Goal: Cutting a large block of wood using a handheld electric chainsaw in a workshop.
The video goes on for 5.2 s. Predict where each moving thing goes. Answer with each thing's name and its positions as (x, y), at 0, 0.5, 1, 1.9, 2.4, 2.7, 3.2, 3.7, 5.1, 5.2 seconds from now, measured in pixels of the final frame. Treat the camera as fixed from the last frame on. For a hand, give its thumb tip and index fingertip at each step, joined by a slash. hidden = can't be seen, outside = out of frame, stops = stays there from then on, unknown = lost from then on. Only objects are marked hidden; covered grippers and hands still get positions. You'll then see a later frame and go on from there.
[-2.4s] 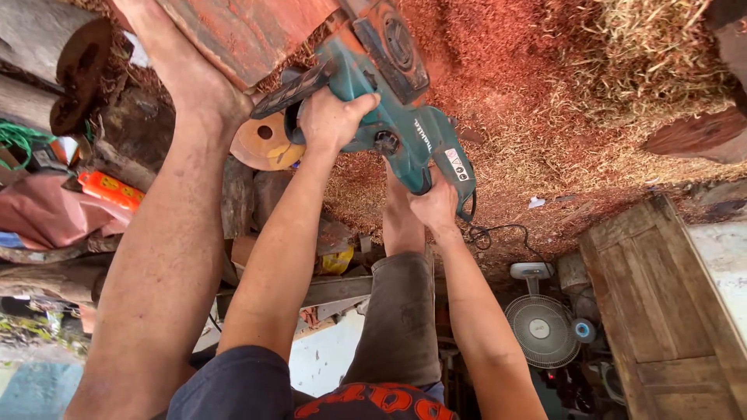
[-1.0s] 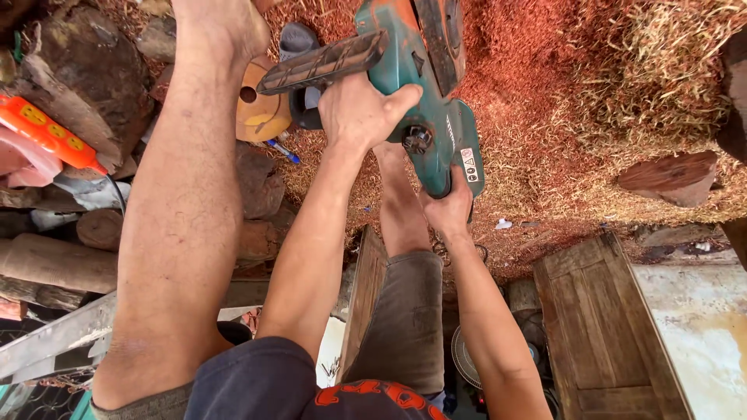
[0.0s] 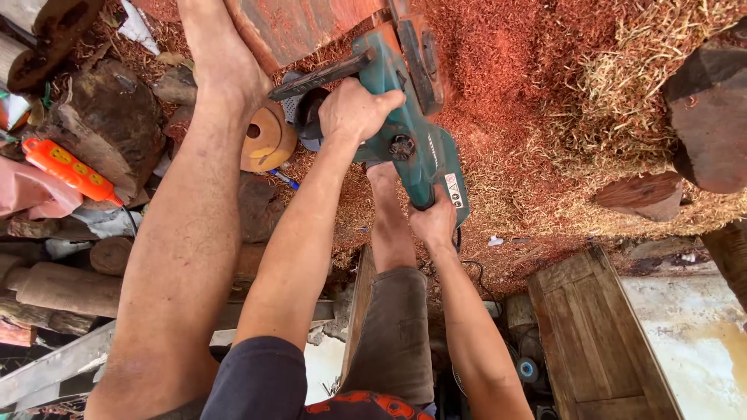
left hand: (398, 103)/(371, 109) (395, 99)/(364, 102) (391, 98)/(360, 100) (384, 95)/(354, 101) (395, 101)/(371, 101) (403, 98)/(374, 98) (408, 99)/(373, 89) (411, 98)/(379, 93) (399, 82)/(375, 94) (398, 81)/(376, 94)
right hand: (412, 201)/(424, 195) (408, 212)/(422, 202) (402, 216)/(416, 206) (393, 225)/(413, 216) (403, 209)/(422, 196) (415, 200)/(424, 187) (424, 190)/(430, 174) (426, 180)/(431, 168) (412, 209)/(415, 196) (411, 209)/(415, 195)

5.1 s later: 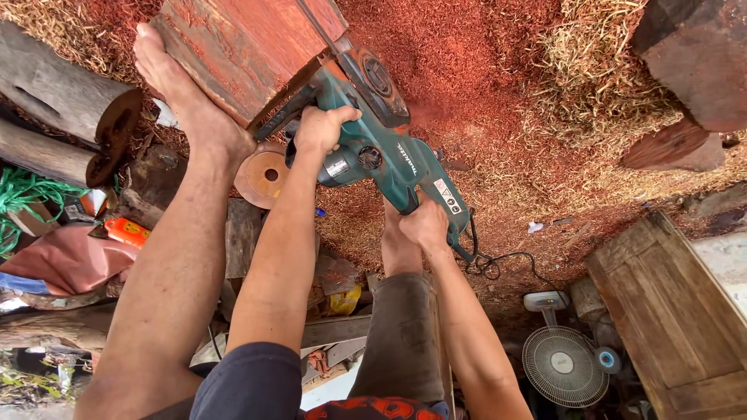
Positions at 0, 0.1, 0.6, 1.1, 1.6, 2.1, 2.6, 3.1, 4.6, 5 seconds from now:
teal electric chainsaw: (371, 132) (369, 132) (371, 138) (387, 133) (405, 121) (412, 119) (415, 120) (413, 121) (412, 127) (416, 132)
left hand: (358, 113)/(345, 127) (356, 113)/(345, 127) (146, 56)/(139, 39) (156, 56)/(186, 18) (172, 54)/(228, 13) (187, 66)/(231, 25) (186, 69)/(229, 30) (188, 70)/(234, 29) (188, 72)/(231, 26) (186, 75)/(227, 26)
right hand: (408, 216)/(410, 203) (406, 215)/(410, 202) (405, 219)/(412, 206) (413, 216)/(418, 203) (419, 200)/(423, 185) (420, 185)/(425, 174) (417, 184)/(423, 171) (413, 188)/(422, 172) (416, 192)/(419, 180) (412, 187)/(419, 179)

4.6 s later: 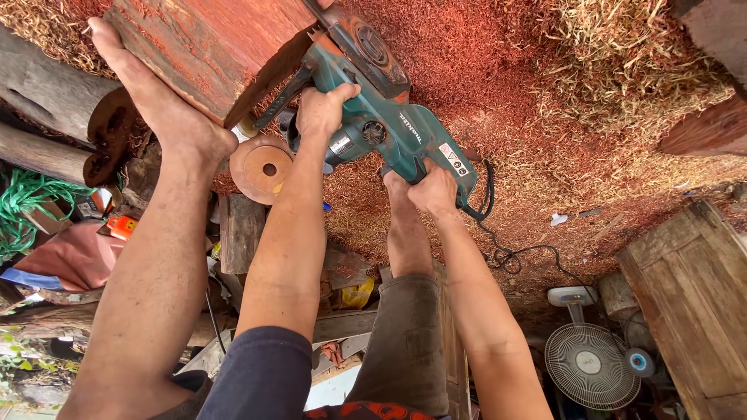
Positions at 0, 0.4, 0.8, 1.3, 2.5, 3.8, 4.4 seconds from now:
teal electric chainsaw: (375, 107) (377, 107) (448, 80) (494, 55) (482, 44) stops
large reddish wood block: (210, 47) (210, 47) (210, 47) (210, 47) (164, 127) (142, 97) (166, 97)
left hand: (92, 48)/outside (85, 52)/outside (96, 60)/(146, 2) unknown
right hand: (414, 183)/(419, 170) (409, 177)/(418, 168) (454, 166)/(469, 145) (510, 134)/(530, 116) (263, 115)/(278, 75) unknown

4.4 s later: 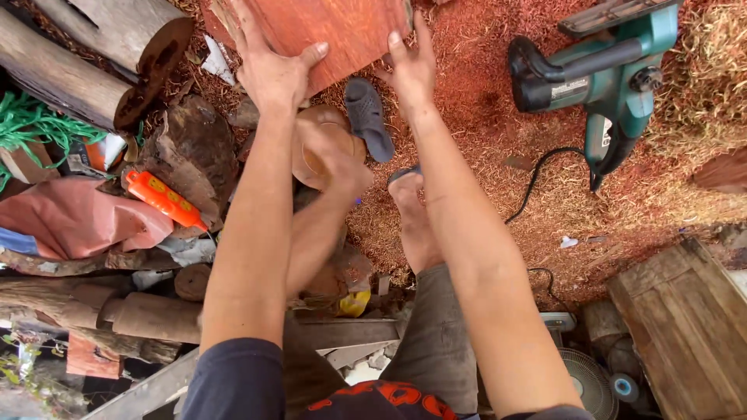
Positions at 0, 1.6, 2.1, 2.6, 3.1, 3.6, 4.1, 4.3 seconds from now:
large reddish wood block: (321, 35) outside outside outside outside outside outside outside
small bark-covered wood offcut: hidden hidden hidden hidden (206, 34) outside (309, 5) (309, 5)
left hand: (322, 50)/outside (396, 29)/outside (388, 30)/outside (354, 14)/outside (200, 52)/(191, 39) (299, 61)/(318, 27) outside/(233, 5) outside/(238, 11)
right hand: (388, 33)/(413, 9) outside outside outside (328, 43)/outside (402, 20)/outside (381, 18)/outside (391, 21)/outside

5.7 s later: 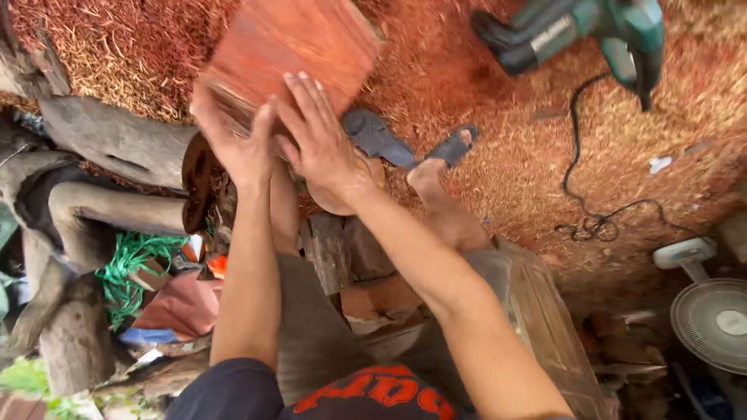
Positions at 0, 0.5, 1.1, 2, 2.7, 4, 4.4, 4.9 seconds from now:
teal electric chainsaw: (595, 23) (595, 23) outside (436, 137) (431, 135) (435, 142) stops
large reddish wood block: (292, 58) (310, 73) (307, 120) stops
left hand: (254, 106)/(191, 88) (317, 114)/(239, 76) outside (429, 161)/(398, 181) (417, 164)/(392, 171) (414, 169)/(389, 171) (414, 167)/(390, 171) (413, 163)/(391, 167)
right hand: (285, 140)/(289, 93) (592, 232)/(607, 221) (496, 280)/(496, 272) (474, 212)/(490, 189) (460, 208)/(474, 197) stops

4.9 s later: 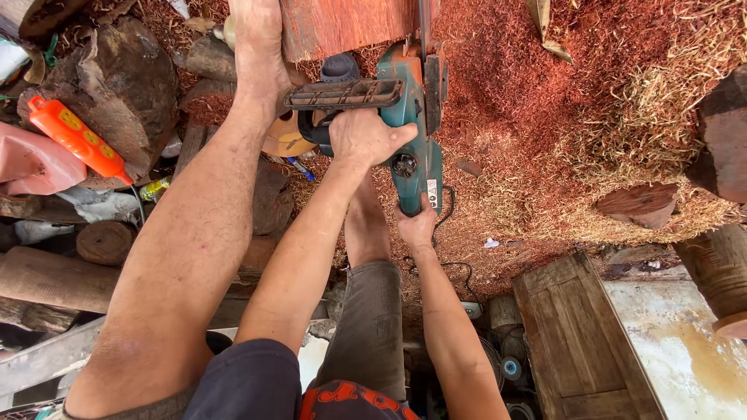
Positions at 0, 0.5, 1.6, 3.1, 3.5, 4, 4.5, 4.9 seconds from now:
left hand: (411, 131)/(379, 123) (409, 129)/(379, 121) (408, 127)/(375, 115) (407, 125)/(374, 124) (411, 127)/(379, 131) (418, 123)/(391, 118) (419, 123)/(395, 114) (413, 122)/(384, 120)

